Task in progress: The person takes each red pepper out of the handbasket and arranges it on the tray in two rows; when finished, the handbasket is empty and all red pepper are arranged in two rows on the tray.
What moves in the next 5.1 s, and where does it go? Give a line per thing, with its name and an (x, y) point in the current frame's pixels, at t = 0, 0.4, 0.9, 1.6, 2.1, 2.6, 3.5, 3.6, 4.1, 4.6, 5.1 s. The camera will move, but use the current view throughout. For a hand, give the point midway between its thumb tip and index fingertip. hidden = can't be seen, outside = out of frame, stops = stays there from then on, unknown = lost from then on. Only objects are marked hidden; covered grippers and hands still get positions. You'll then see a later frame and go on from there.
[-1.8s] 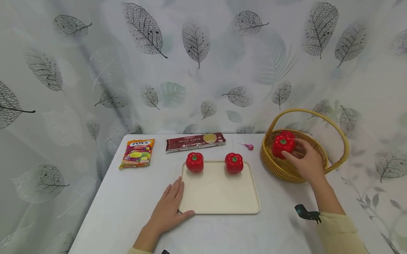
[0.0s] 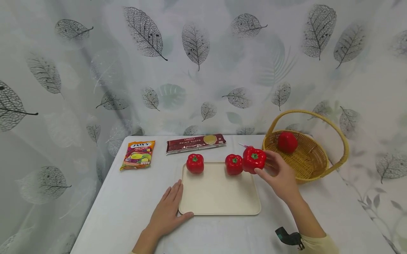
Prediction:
red bell pepper: (254, 160) (244, 168) (226, 175) (207, 185) (199, 191) (195, 194) stops
right hand: (261, 161) (251, 169) (232, 175) (213, 184) (204, 190) (200, 192) (198, 195) (198, 195) (198, 196) (205, 189) (226, 175)

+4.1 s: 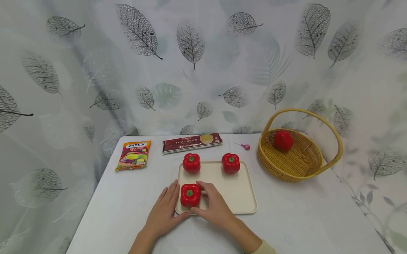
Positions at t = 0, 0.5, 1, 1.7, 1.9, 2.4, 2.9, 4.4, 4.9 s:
right hand: (195, 195) (202, 189) (222, 174) (257, 154) (265, 149) (275, 144) (282, 140) (290, 136) (290, 141)

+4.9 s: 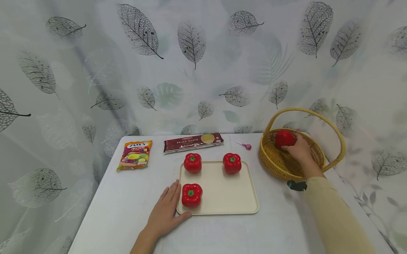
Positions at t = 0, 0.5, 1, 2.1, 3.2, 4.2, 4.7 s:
red bell pepper: (285, 139) (284, 139) (284, 138) (281, 140) (276, 144) (268, 152) (261, 159)
right hand: (292, 140) (290, 141) (290, 136) (287, 134) (279, 140) (271, 151) (264, 159)

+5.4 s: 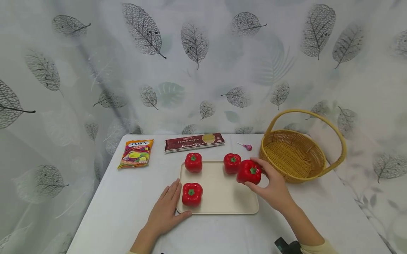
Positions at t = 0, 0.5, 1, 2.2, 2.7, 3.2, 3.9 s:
red bell pepper: (249, 173) (243, 183) (239, 191) (235, 194) stops
right hand: (250, 172) (243, 181) (239, 190) (238, 193) stops

